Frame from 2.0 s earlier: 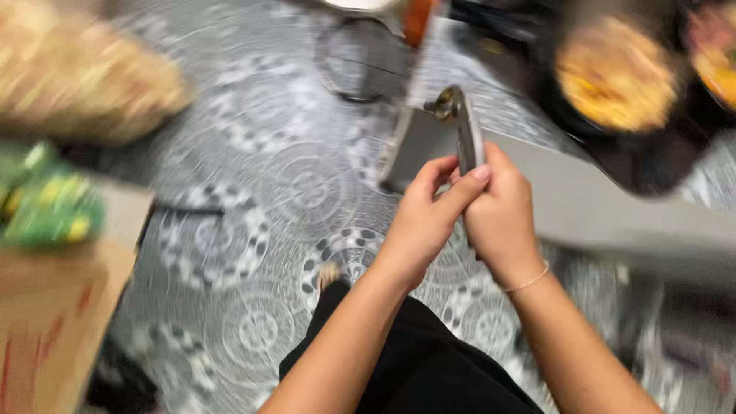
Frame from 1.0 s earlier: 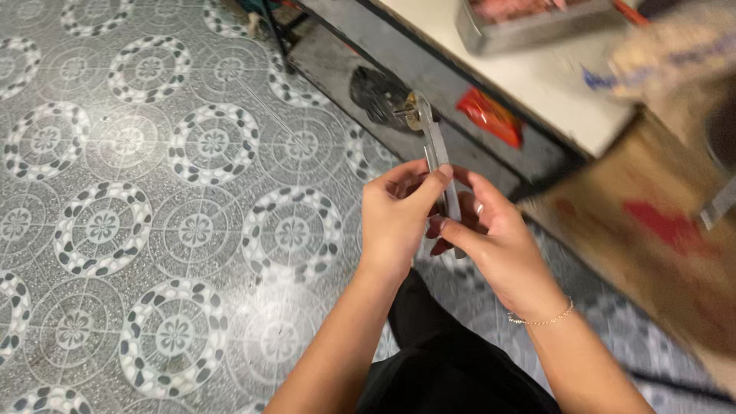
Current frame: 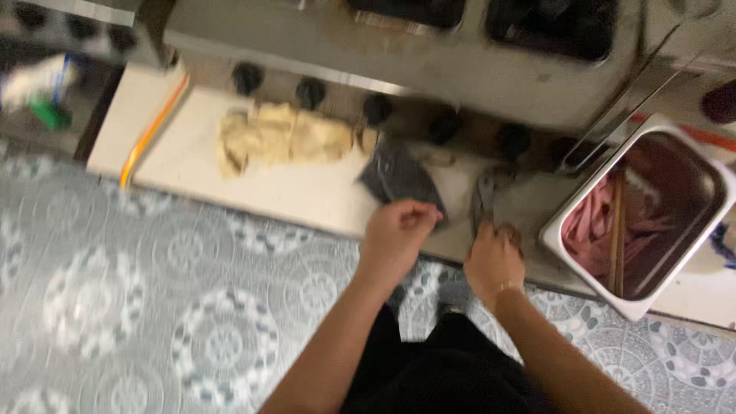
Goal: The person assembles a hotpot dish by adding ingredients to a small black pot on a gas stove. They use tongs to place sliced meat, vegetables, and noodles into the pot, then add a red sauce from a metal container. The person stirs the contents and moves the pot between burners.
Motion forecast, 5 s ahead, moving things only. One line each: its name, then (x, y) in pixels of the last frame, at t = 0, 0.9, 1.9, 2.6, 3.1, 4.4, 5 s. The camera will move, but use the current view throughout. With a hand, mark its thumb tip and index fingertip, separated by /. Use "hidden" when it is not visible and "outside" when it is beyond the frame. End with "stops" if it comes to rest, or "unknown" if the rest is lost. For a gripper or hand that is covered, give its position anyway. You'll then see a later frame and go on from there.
metal pot gripper: (484, 207) (509, 216) (509, 216) (509, 216) hidden hidden hidden
long steel tongs: (627, 103) (690, 119) outside outside outside (136, 126) (103, 143)
steel pan of kimchi in red sauce: hidden outside (666, 47) outside (618, 32) (78, 120) (38, 112)
steel pan lid with handle: hidden outside (678, 28) outside (637, 1) (58, 110) (61, 115)
left hand: (436, 213)/(439, 215) (621, 192)/(598, 194) (624, 90)/(600, 93) (682, 93)/(671, 92) (513, 152)/(503, 139) (100, 187)/(124, 189) (134, 127)/(127, 117)
right hand: (473, 246)/(489, 219) (634, 161)/(633, 152) outside outside (676, 122)/(696, 100) (168, 170)/(190, 144) (153, 202)/(188, 179)

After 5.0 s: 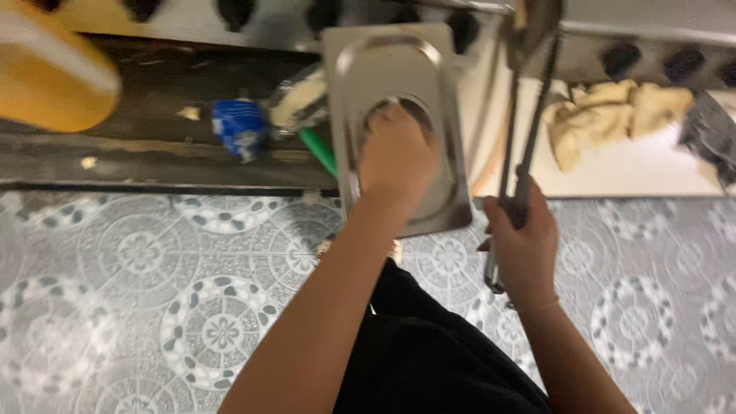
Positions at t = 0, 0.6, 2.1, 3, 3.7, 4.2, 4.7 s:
long steel tongs: (520, 149) (455, 157) (475, 187) (564, 135) outside (533, 83) (433, 142)
steel pan lid with handle: (397, 129) (205, 176) (220, 139) (186, 134) (202, 140) (180, 126) (180, 126)
pale orange kimchi piece: hidden hidden (423, 51) outside hidden hidden hidden
left hand: (423, 125)/(390, 114) (221, 154)/(238, 155) (238, 115)/(225, 107) (198, 114)/(177, 105) (210, 108)/(193, 96) (268, 82)/(267, 83) (276, 108)/(285, 100)
right hand: (488, 206)/(512, 171) (473, 204)/(478, 167) (485, 223)/(466, 215) (593, 175)/(568, 167) outside (533, 115)/(536, 98) (438, 170)/(445, 136)

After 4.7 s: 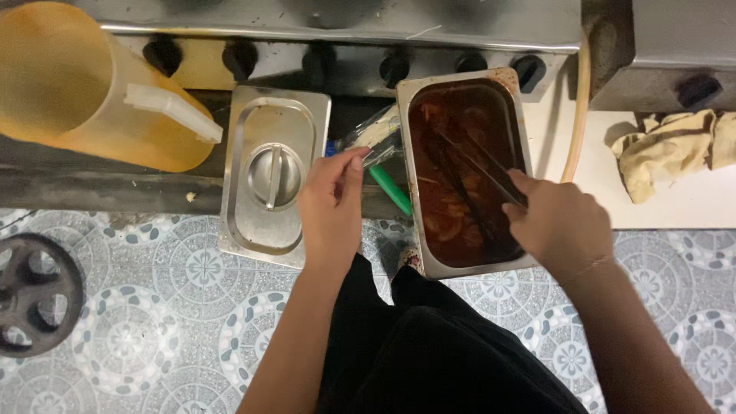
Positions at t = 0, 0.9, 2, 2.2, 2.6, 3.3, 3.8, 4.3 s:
long steel tongs: (500, 182) (572, 218) (543, 188) (564, 195) (595, 186) outside (521, 75) (530, 196)
red-orange kimchi piece: hidden (463, 138) (461, 114) (470, 112) (479, 93) hidden hidden hidden
left hand: (358, 159)/(365, 151) (372, 165)/(381, 159) (406, 187)/(409, 178) (405, 186)/(410, 176) (407, 182)/(413, 173) (355, 120)/(366, 111) (376, 137)/(386, 129) (428, 211)/(437, 199)
right hand: (507, 210)/(513, 176) (595, 239)/(585, 221) (555, 214)/(553, 201) (579, 216)/(572, 202) (626, 213)/(610, 221) outside outside (550, 242)/(554, 216)

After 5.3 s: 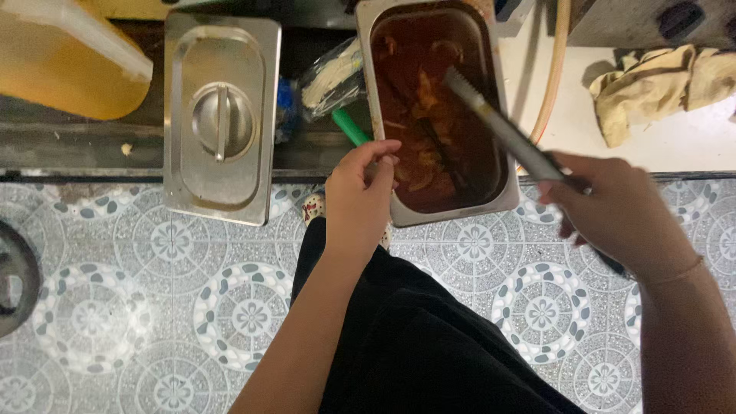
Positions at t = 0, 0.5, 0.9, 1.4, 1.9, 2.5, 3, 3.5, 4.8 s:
long steel tongs: (529, 159) (504, 147) (551, 167) outside outside outside (508, 165) (489, 162) (524, 130)
small kimchi piece: (427, 92) (426, 80) (450, 66) outside hidden hidden hidden hidden hidden
left hand: (390, 158)/(397, 144) (381, 162)/(389, 148) (381, 153)/(389, 138) (335, 91)/(343, 70) (246, 28)/(259, 8) (296, 67)/(313, 53) (408, 182)/(419, 168) (400, 176)/(406, 159) (399, 175)/(405, 160)
right hand: (544, 184)/(538, 175) (522, 175)/(518, 154) (574, 199)/(564, 178) outside outside outside (533, 220)/(536, 190) (515, 194)/(515, 189) (542, 168)/(543, 146)

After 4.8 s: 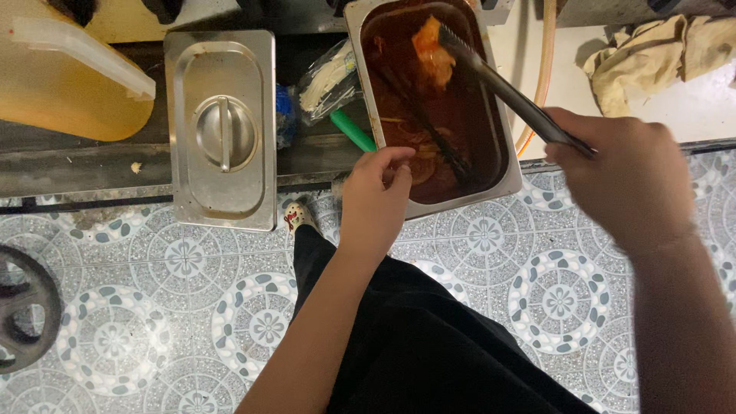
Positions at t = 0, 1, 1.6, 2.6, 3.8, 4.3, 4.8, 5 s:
long steel tongs: (529, 112) (541, 126) (603, 127) outside hidden outside outside outside
steel pan of kimchi in red sauce: (434, 106) (434, 106) (437, 97) outside outside outside outside outside
long kimchi leaf: (432, 52) (432, 27) (478, 5) outside hidden hidden outside outside
left hand: (405, 169)/(411, 153) (391, 157)/(396, 139) (400, 146)/(381, 135) (322, 36)/(324, 51) outside outside outside outside
right hand: (552, 148)/(551, 126) (562, 159)/(564, 130) (627, 175)/(606, 144) (687, 4)/outside unknown

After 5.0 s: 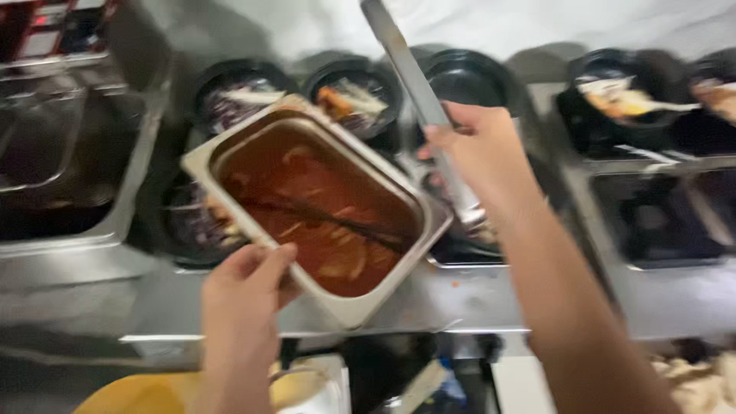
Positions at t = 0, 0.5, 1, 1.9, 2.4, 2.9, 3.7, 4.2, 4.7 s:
long steel tongs: (423, 106) outside (357, 120) (371, 93) (421, 101) (389, 99) (342, 80) (325, 122) (300, 148)
steel pan of kimchi in red sauce: (319, 207) (338, 221) (317, 218) (287, 230) (284, 216) (284, 220) (242, 214) (208, 184) (235, 192)
left hand: (284, 243)/(285, 251) (287, 238)/(290, 249) (282, 251)/(282, 269) (249, 269)/(250, 290) (250, 257)/(249, 277) (249, 260)/(249, 281) (213, 258)/(215, 283) (194, 221)/(193, 252) (222, 230)/(222, 259)
right hand: (427, 127)/(419, 106) (415, 23)/outside (341, 5)/outside (398, 105)/(384, 85) (432, 101)/(424, 91) (421, 108)/(406, 90) (328, 70)/(335, 71) (353, 142)/(338, 98) (334, 161)/(301, 131)

